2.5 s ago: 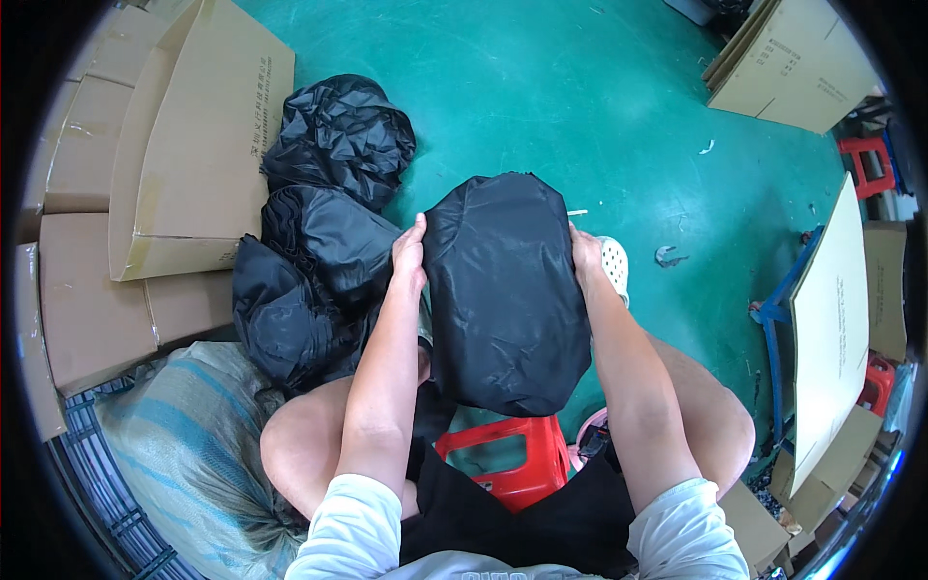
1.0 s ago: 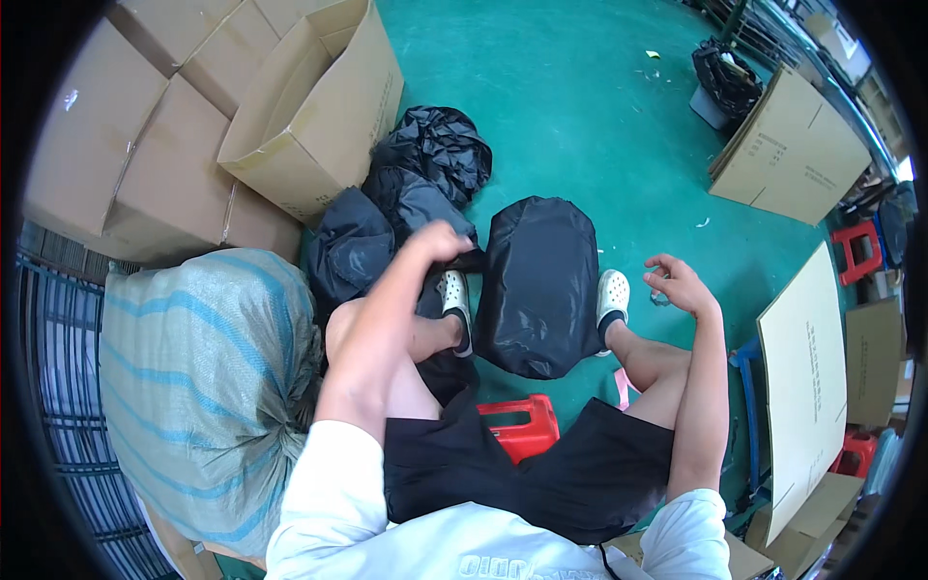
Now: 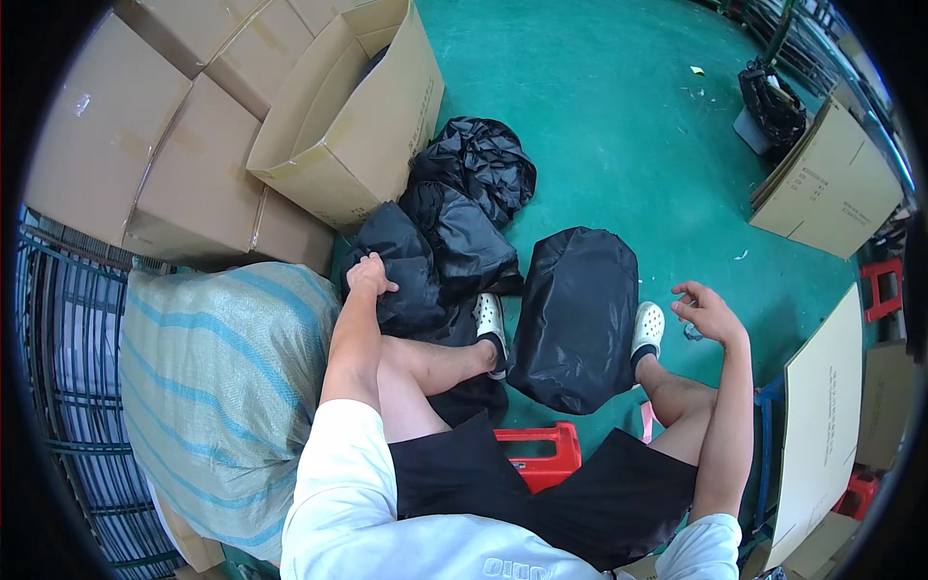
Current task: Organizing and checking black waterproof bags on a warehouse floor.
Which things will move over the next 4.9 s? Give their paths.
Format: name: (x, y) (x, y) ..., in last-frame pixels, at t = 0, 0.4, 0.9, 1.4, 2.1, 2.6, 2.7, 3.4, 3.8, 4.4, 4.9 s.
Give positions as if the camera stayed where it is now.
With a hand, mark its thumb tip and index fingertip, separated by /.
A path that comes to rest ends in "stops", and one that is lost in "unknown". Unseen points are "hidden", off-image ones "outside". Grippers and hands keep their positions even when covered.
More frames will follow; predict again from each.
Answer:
black waterproof bag: (394, 267) (393, 263) (376, 268) (472, 247) (578, 246) (660, 238) (667, 234) (620, 259) (619, 246) (582, 247) (623, 264)
left hand: (397, 287)/(373, 260) (381, 259)/(372, 258) (306, 239)/(313, 247) (544, 196)/(566, 227) (568, 155)/(589, 169) (642, 279)/(615, 247) (634, 272)/(617, 255) (593, 176)/(598, 188) (589, 170)/(599, 179) (550, 159)/(582, 171) (580, 200)/(565, 169)
right hand: (676, 307)/(677, 293) (674, 309)/(676, 295) (646, 308)/(648, 292) (622, 285)/(633, 247) (612, 263)/(597, 241) (699, 224)/(685, 213) (703, 228)/(693, 215) (716, 223)/(705, 219) (708, 224)/(698, 224) (583, 303)/(588, 266) (654, 270)/(640, 241)

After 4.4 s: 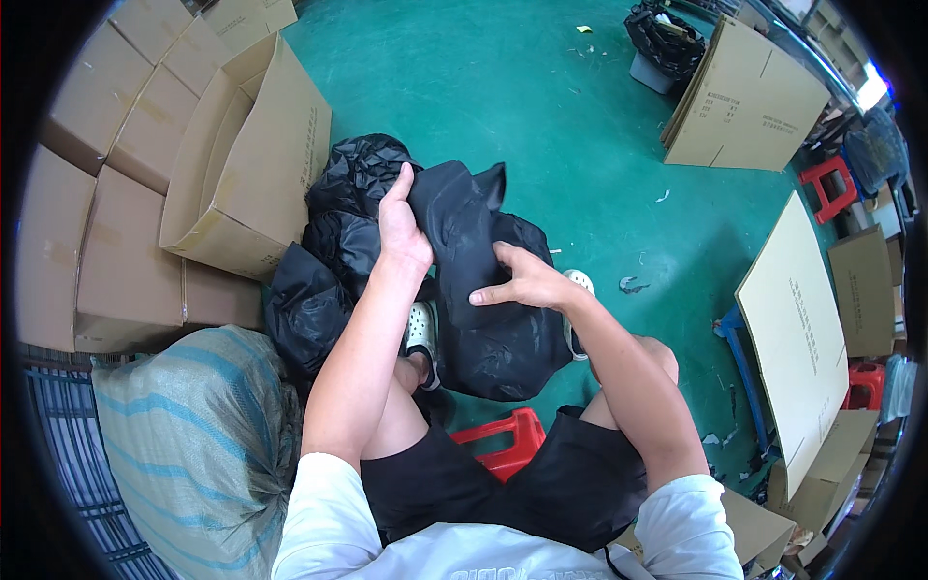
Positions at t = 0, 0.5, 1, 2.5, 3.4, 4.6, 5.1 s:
black waterproof bag: (461, 239) (509, 245) (507, 291) (490, 231) (505, 200) (489, 198) (491, 228)
left hand: (405, 163)/(442, 165) (446, 194)/(429, 167) (489, 288)/(480, 276) (390, 174)/(419, 166) (387, 163)/(419, 144) (419, 195)/(422, 195) (443, 201)/(443, 192)
right hand: (475, 296)/(479, 255) (545, 241)/(522, 216) (542, 278)/(515, 262) (660, 218)/(584, 216) (622, 200)/(592, 169) (555, 201)/(557, 193) (552, 204)/(549, 202)

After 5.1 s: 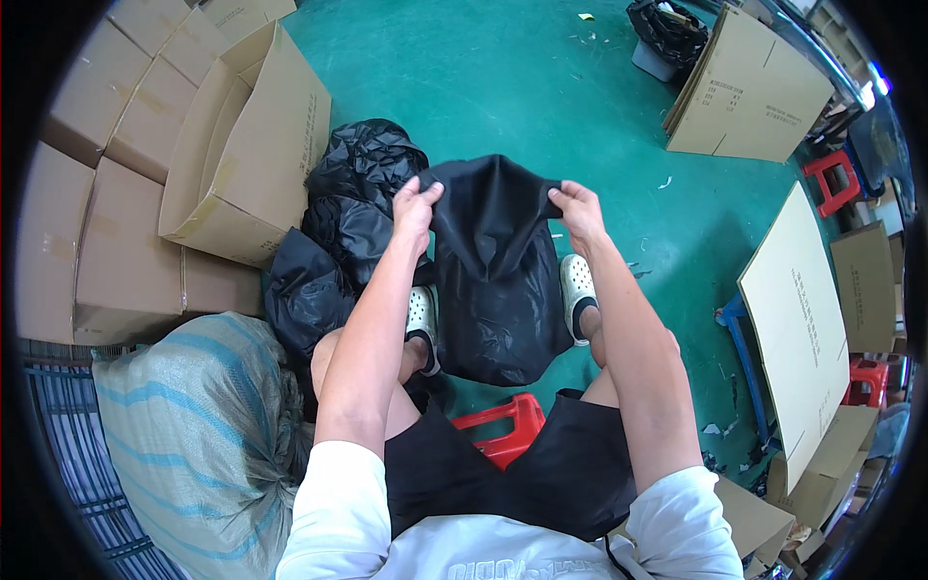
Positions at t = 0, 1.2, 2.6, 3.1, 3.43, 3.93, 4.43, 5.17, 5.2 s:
black waterproof bag: (490, 212) (492, 266) (491, 282) stops
left hand: (442, 184)/(442, 175) (416, 280)/(420, 280) (429, 345)/(438, 349) (437, 356)/(445, 358) (432, 346)/(442, 348) (433, 282)/(432, 296) (474, 287)/(451, 267) (468, 254)/(434, 237) (466, 253)/(433, 238)
right hand: (551, 187)/(549, 185) (554, 293)/(562, 297) (552, 338)/(550, 346) (555, 357)/(548, 362) (558, 353)/(550, 358) (560, 343)/(559, 354) (507, 337)/(529, 307) (492, 343)/(516, 309) (491, 343)/(515, 308)

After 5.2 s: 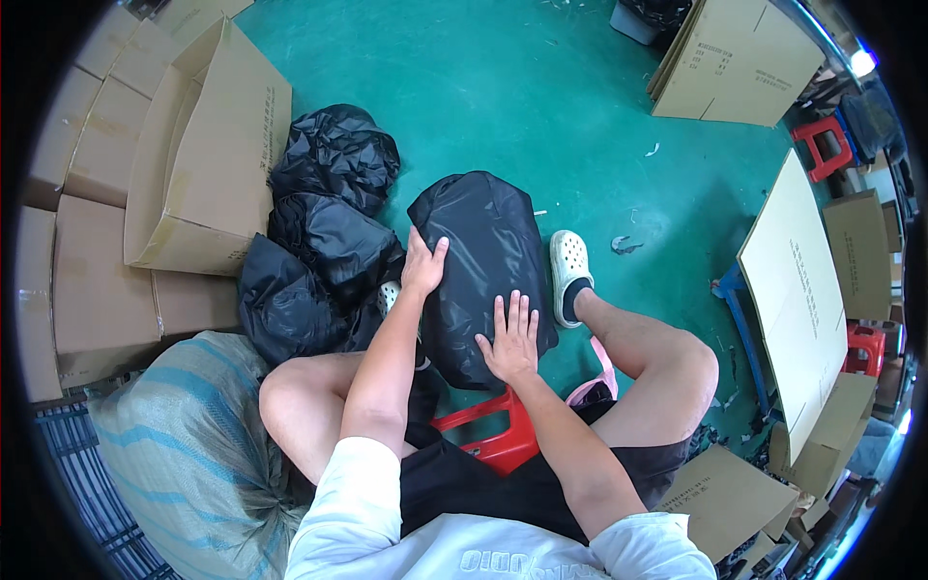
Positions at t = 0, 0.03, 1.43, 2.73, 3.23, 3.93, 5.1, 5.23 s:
left hand: (446, 240)/(409, 225) (444, 240)/(408, 226) (479, 359)/(476, 301) (522, 365)/(530, 322) (545, 347)/(550, 332) (543, 343)/(549, 336) (505, 316)/(490, 302) (436, 289)/(423, 285)
right hand: (480, 335)/(502, 297) (479, 335)/(501, 296) (593, 266)/(594, 246) (582, 267)/(583, 244) (574, 266)/(576, 244) (573, 258)/(574, 234) (560, 265)/(560, 238) (561, 268)/(561, 242)

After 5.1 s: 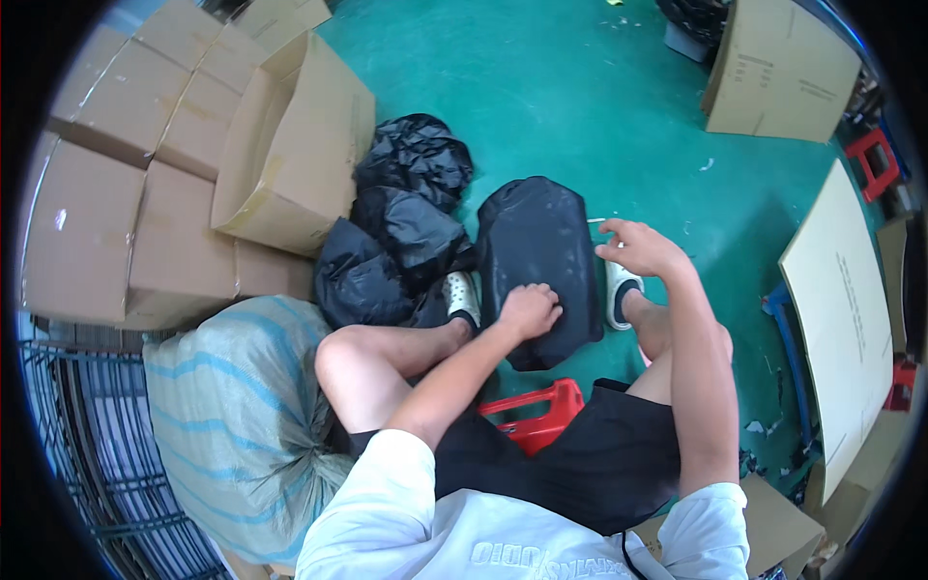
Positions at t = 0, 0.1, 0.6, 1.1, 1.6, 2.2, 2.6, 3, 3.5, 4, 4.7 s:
black waterproof bag: hidden hidden (353, 278) (359, 279) (352, 283) (324, 271) (223, 210) (377, 199) (572, 242) (666, 229) (668, 233)
left hand: (551, 306)/(539, 293) (490, 277)/(479, 273) (372, 302)/(338, 280) (343, 284)/(338, 289) (329, 290)/(323, 295) (252, 268)/(261, 271) (137, 189)/(159, 166) (248, 139)/(289, 116) (599, 360)/(605, 347) (623, 380)/(651, 351) (559, 398)/(570, 379)
right hand: (595, 251)/(598, 230) (596, 254)/(599, 234) (595, 255)/(598, 238) (588, 250)/(591, 231) (586, 260)/(590, 240) (575, 255)/(579, 233) (566, 256)/(570, 233) (513, 268)/(513, 235) (614, 174)/(570, 178) (716, 192)/(709, 184) (723, 173)/(715, 171)

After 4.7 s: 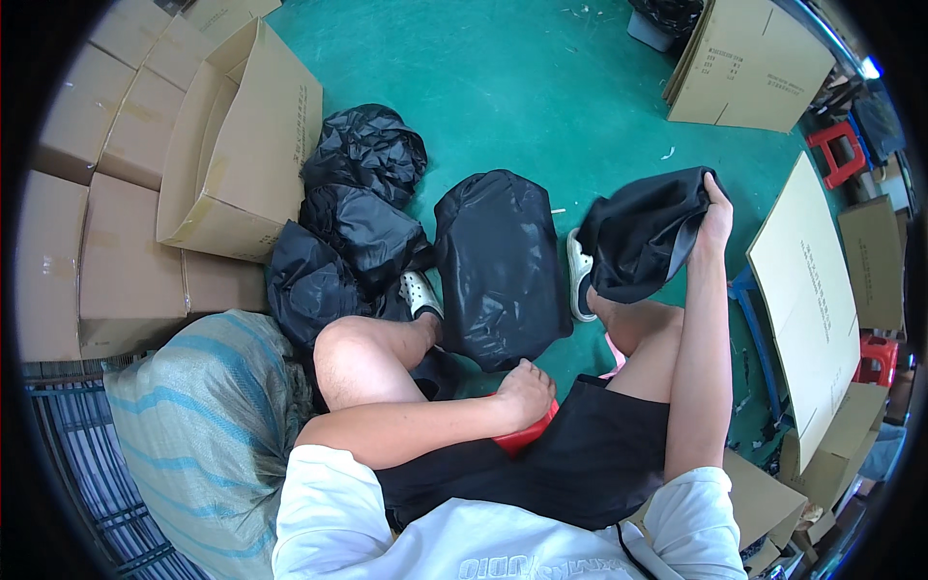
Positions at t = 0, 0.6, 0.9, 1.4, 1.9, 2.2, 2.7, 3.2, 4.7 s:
black waterproof bag: (645, 232) (637, 217) (620, 241) (540, 206) (539, 193) (549, 198) (560, 179) (529, 196) (560, 242)
left hand: (538, 400)/(546, 380) (542, 390)/(551, 365) (563, 279)/(572, 291) (425, 181)/(462, 168) (402, 178)/(443, 177) (441, 195)/(447, 186) (447, 210)/(448, 165) (454, 207)/(458, 211) (471, 218)/(481, 217)
right hand: (704, 174)/(696, 172) (696, 166)/(682, 162) (690, 177)/(674, 169) (670, 164)/(645, 163) (663, 158)/(642, 156) (673, 165)/(649, 158) (687, 159)/(652, 142) (592, 206)/(610, 151) (631, 225)/(604, 206)

